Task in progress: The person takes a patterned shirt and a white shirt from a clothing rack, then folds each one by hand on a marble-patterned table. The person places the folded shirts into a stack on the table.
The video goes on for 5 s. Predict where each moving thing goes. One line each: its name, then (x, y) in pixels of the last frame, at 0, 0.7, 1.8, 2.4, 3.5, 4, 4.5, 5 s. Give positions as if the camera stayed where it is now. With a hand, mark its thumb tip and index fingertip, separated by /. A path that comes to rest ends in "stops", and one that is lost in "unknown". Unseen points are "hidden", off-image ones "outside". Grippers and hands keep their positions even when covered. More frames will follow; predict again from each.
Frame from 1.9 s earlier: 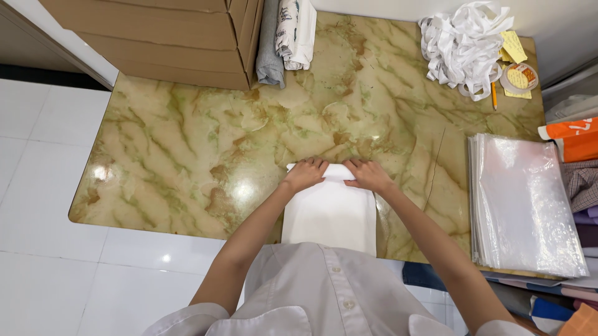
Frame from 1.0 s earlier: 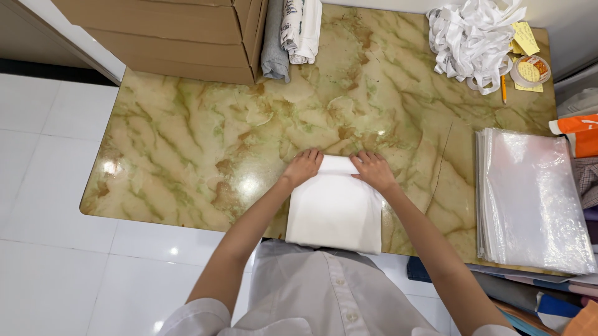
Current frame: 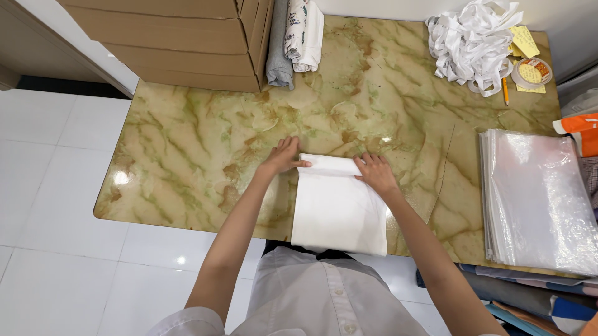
left hand: (311, 166)/(299, 150) (313, 183)/(295, 154) (316, 177)/(324, 159) (330, 171)/(330, 156) (332, 179)/(326, 164) (323, 186)/(324, 169) (314, 179)/(321, 166) (324, 176)/(326, 157)
right hand: (351, 174)/(357, 158) (352, 175)/(359, 159) (354, 180)/(359, 163) (350, 180)/(353, 157) (361, 184)/(366, 166) (365, 190)/(363, 171) (365, 190)/(365, 169) (364, 178)/(365, 166)

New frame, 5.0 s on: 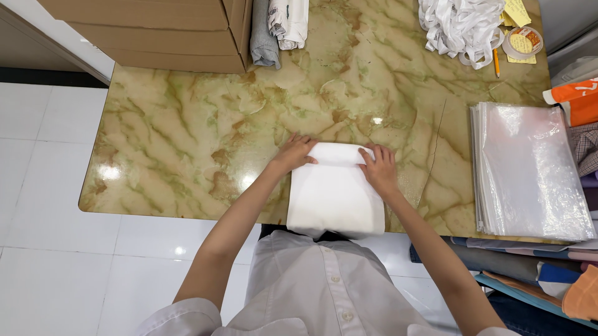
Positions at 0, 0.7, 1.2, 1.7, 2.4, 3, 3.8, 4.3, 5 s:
left hand: (317, 161)/(319, 141) (311, 168)/(313, 151) (312, 146)/(314, 139) (316, 162)/(315, 144) (323, 172)/(329, 153) (329, 177)/(332, 156) (325, 168)/(313, 143) (301, 158)/(278, 129) (313, 166)/(307, 130)
right hand: (358, 161)/(359, 149) (357, 169)/(358, 153) (358, 160)/(362, 139) (359, 168)/(359, 146) (362, 173)/(359, 154) (349, 177)/(352, 159) (354, 170)/(352, 148) (349, 161)/(349, 140) (349, 157)/(354, 142)

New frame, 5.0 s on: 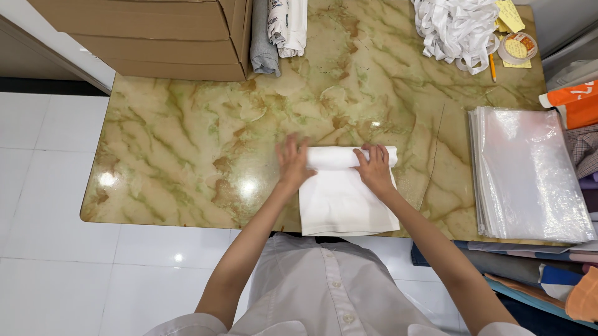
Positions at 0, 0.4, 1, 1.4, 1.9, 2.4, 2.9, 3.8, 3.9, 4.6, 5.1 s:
white shirt: (348, 189) (349, 189) (343, 187) (345, 185) (337, 177) (341, 175) (338, 173) (331, 174) (331, 164) (334, 158) (337, 141)
left hand: (315, 174)/(308, 138) (322, 167)/(323, 144) (306, 161)/(286, 144) (334, 176)/(308, 156) (328, 161)/(305, 133) (334, 179)/(302, 151) (326, 175)/(296, 143) (299, 166)/(282, 150) (298, 166)/(283, 150) (316, 178)/(314, 157) (312, 176)/(307, 157)
right hand: (351, 165)/(355, 149) (358, 172)/(357, 147) (358, 173)/(359, 149) (353, 165)/(352, 148) (346, 170)/(353, 147) (349, 161)/(348, 146) (343, 170)/(348, 152) (334, 178)/(341, 157) (335, 170)/(343, 149) (330, 172)/(327, 156) (347, 169)/(365, 151)

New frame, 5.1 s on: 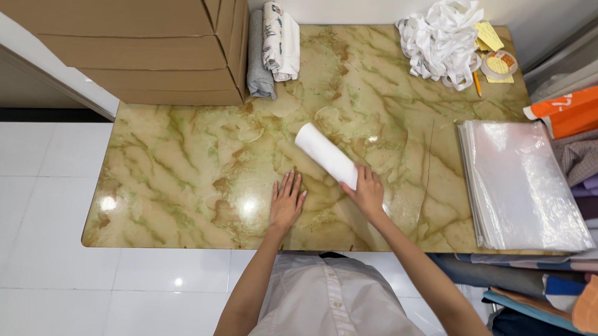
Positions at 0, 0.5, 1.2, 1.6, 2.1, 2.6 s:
white shirt: (330, 157) (331, 132) (310, 58) (295, 38) stops
left hand: (306, 192)/(302, 174) (290, 163)/(285, 147) (270, 119)/(261, 108) (268, 116)/(259, 106) stops
right hand: (340, 184)/(357, 166) (335, 171)/(343, 149) (302, 88)/(314, 68) (289, 70)/(297, 48) (291, 77)/(306, 58) (298, 79)/(305, 66)

